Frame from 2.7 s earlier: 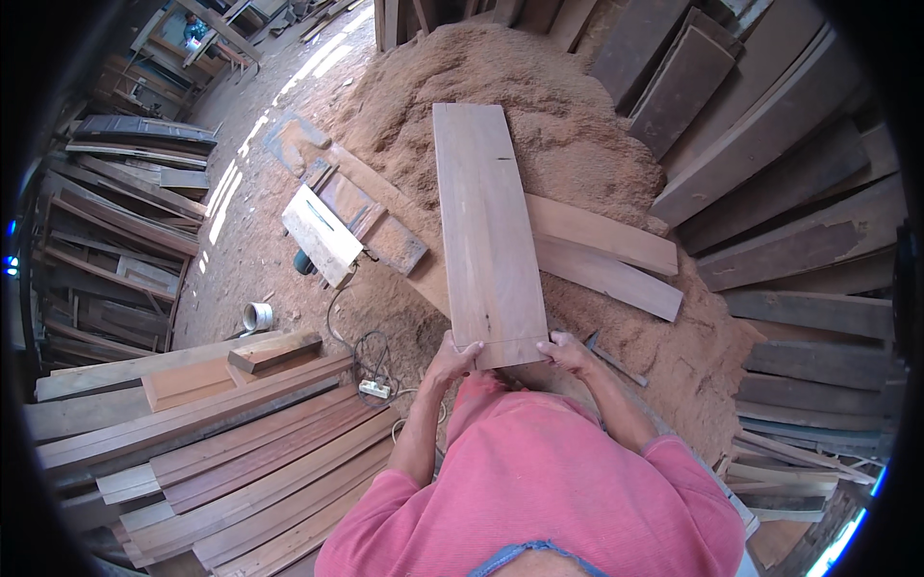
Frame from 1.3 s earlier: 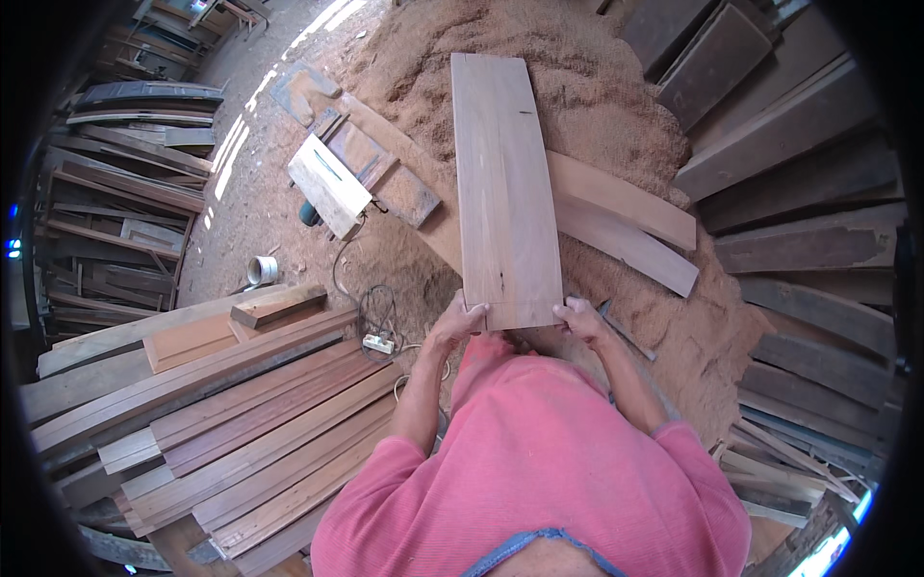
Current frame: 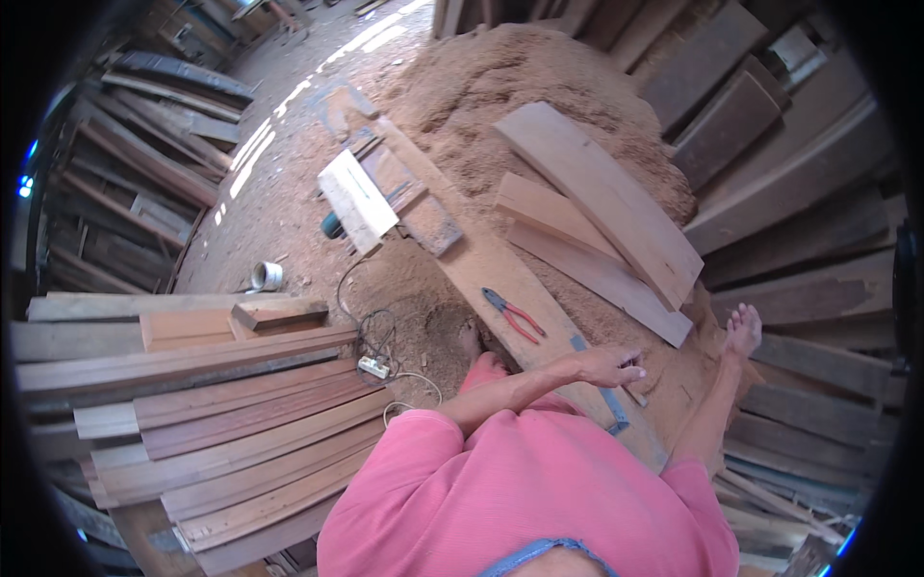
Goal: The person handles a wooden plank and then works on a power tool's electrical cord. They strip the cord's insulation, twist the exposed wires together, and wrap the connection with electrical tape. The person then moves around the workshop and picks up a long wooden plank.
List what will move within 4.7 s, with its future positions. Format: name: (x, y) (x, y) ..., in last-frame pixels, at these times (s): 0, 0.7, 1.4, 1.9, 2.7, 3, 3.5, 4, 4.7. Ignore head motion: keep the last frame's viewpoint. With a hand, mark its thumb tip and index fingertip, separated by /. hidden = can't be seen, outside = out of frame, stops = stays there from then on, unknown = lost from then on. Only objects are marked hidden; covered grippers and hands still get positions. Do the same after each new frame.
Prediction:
black power cord: (355, 317) (355, 317) (355, 317) (349, 312) (357, 313) (400, 300) (359, 329) (391, 321) (371, 306)
left hand: (642, 371)/(634, 368) (457, 373)/(452, 374) (364, 262)/(351, 254) (370, 239)/(368, 231) (306, 285)/(318, 284) (328, 286)/(338, 282) (315, 323)/(326, 329) (325, 352)/(343, 351) (295, 347)/(294, 337)
right hand: (749, 309)/(746, 305) (507, 336)/(511, 328) (490, 304)/(515, 275) (497, 308)/(520, 275) (362, 333)/(359, 309) (354, 301)/(360, 320) (359, 334)/(342, 318) (305, 291)/(310, 306) (297, 324)/(299, 330)

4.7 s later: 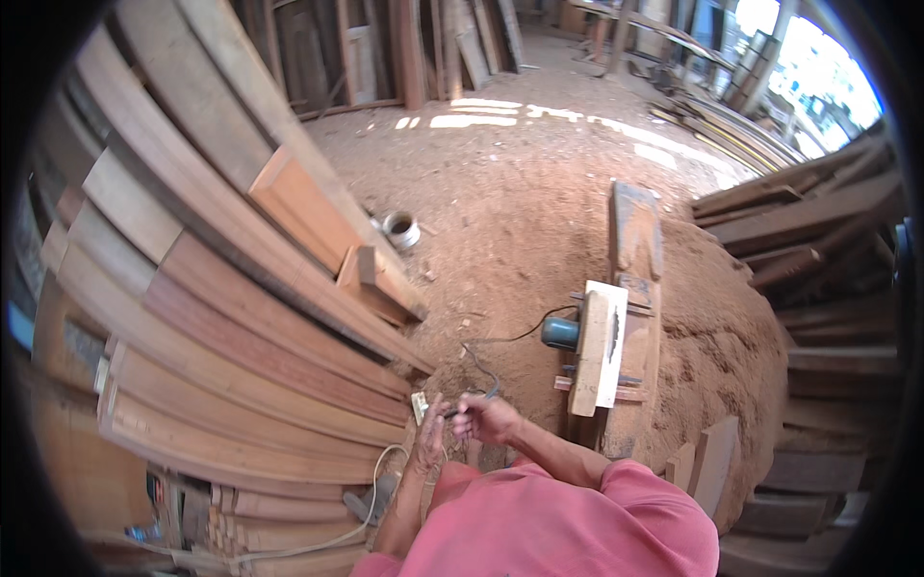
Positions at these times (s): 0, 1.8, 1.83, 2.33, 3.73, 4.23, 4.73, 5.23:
white power strip: (420, 408) (439, 407) (431, 412) (455, 420) outside (490, 570) (497, 566) (510, 560)
black power cord: (488, 389) (497, 444) (498, 448) (497, 419) (440, 410) (432, 433) (429, 416) (451, 406)
left hand: (446, 417)/(447, 399) (424, 466)/(396, 469) (423, 461)/(392, 463) (454, 439)/(426, 440) outside outside outside outside
right hand: (466, 397)/(466, 409) (468, 442)/(473, 451) (471, 447)/(473, 456) (490, 472)/(490, 464) (472, 392)/(472, 389) (428, 461)/(429, 459) (403, 467)/(409, 464) (418, 469)/(416, 466)

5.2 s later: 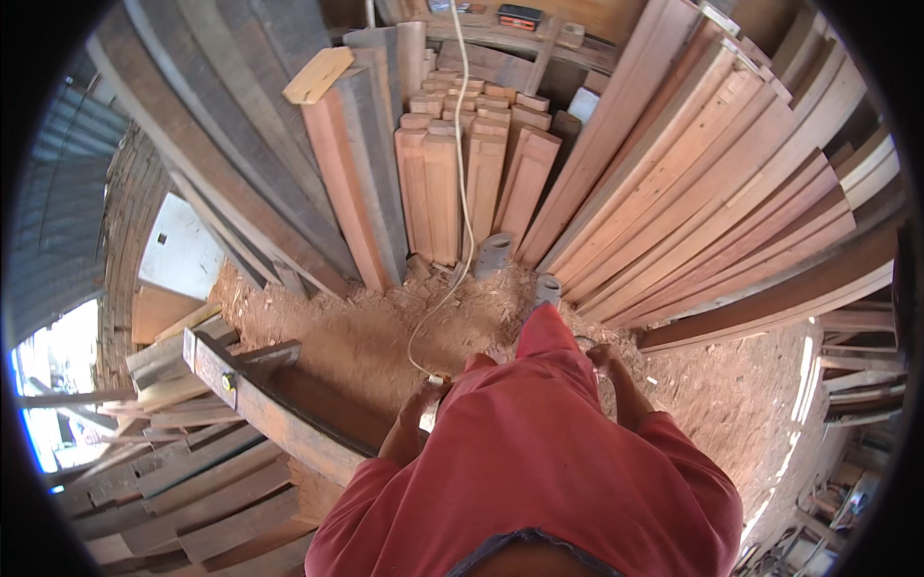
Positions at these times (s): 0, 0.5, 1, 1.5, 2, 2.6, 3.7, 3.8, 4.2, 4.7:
white power strip: (430, 413) (439, 337) (425, 293) (401, 216) (371, 129) (378, 306) hidden hidden hidden hidden
left hand: (452, 384)/(449, 383) (463, 331)/(459, 326) (471, 282)/(470, 280) (389, 189)/(384, 184) (306, 113)/(344, 97) (374, 276)/(365, 277) (515, 233)/(509, 227) (536, 247)/(530, 241) (600, 373)/(599, 364) (579, 368)/(574, 370)
right hand: (586, 361)/(587, 357) (656, 293)/(662, 291) (693, 189)/(715, 180) (671, 197)/(689, 183) (518, 209)/(518, 204) (540, 260)/(547, 265) (554, 395)/(551, 398) (563, 406)/(559, 407) (577, 467)/(571, 466) (545, 430)/(537, 431)

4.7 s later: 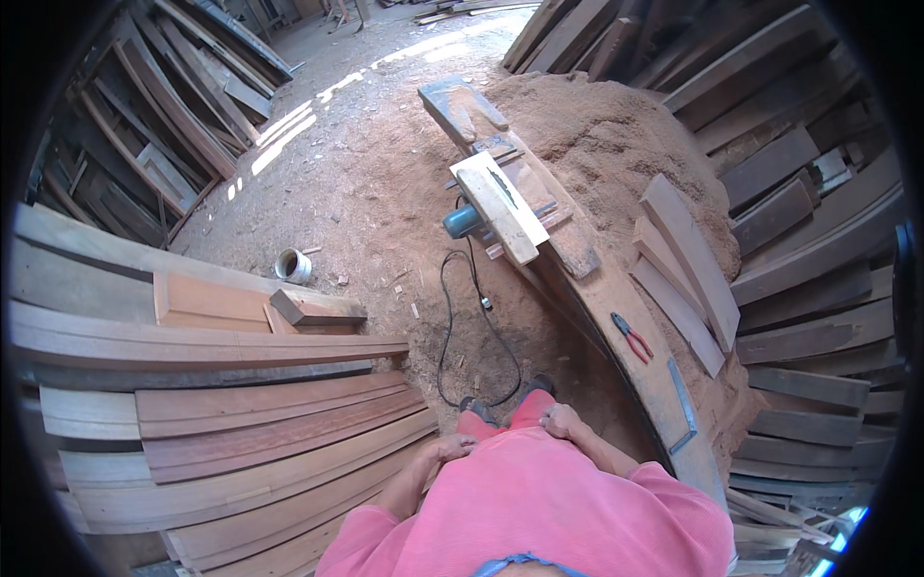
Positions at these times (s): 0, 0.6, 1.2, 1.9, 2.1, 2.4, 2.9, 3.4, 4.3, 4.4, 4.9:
left hand: (475, 449)/(478, 443) (478, 410)/(472, 413) (492, 280)/(490, 272) (521, 266)/(523, 273) (519, 274)/(522, 276) (520, 286)/(523, 282) (507, 275)/(512, 272) (517, 241)/(523, 231) (517, 239)/(516, 231) (513, 243)/(512, 240) (520, 272)/(527, 280)
right hand: (540, 423)/(545, 419) (535, 398)/(542, 401) (516, 271)/(524, 264) (506, 312)/(503, 308) (532, 266)/(520, 257) (530, 260)/(524, 255) (527, 264)/(523, 262) (523, 239)/(523, 232) (529, 260)/(529, 248) (532, 266)/(531, 256) (535, 253)/(528, 255)

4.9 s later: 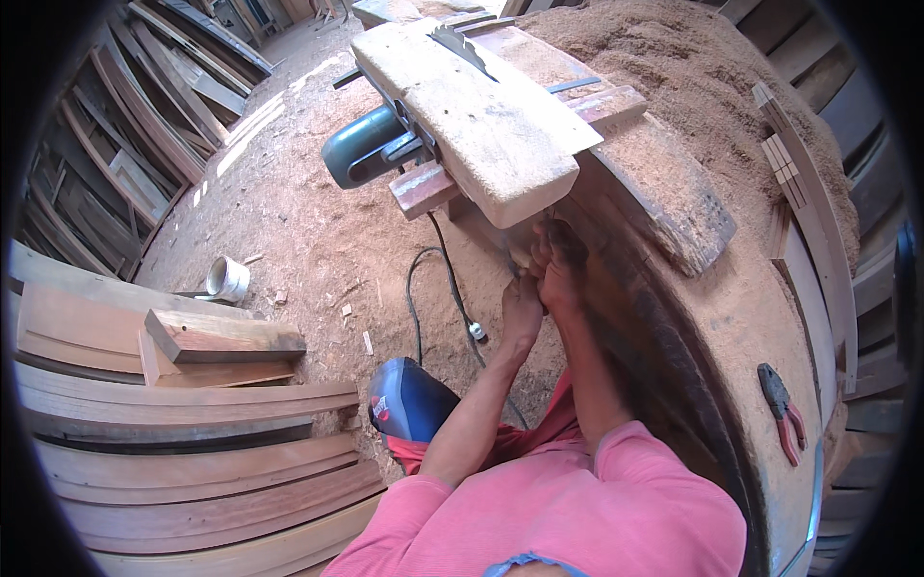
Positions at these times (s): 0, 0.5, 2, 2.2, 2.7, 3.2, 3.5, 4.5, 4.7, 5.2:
thin dark rubber strap: (517, 265) (490, 271) (494, 200) (508, 183) (511, 213) (513, 244) (515, 260) (533, 310) (535, 311) hidden
left hand: (528, 271)/(543, 288) (426, 235)/(439, 246) (489, 205)/(491, 197) (525, 173)/(527, 168) (525, 176)/(532, 162) (514, 173)/(519, 169) (515, 220)/(533, 221) (517, 331)/(524, 332) (518, 328)/(525, 328) (512, 217)/(534, 225)
right hand: (555, 226)/(541, 233) (568, 251)/(555, 245) (555, 228)/(553, 219) (568, 210)/(569, 196) (545, 209)/(554, 181) (542, 220)/(552, 221) (519, 323)/(522, 319) (547, 238)/(543, 240) (548, 245)/(541, 248) (492, 257)/(489, 251)

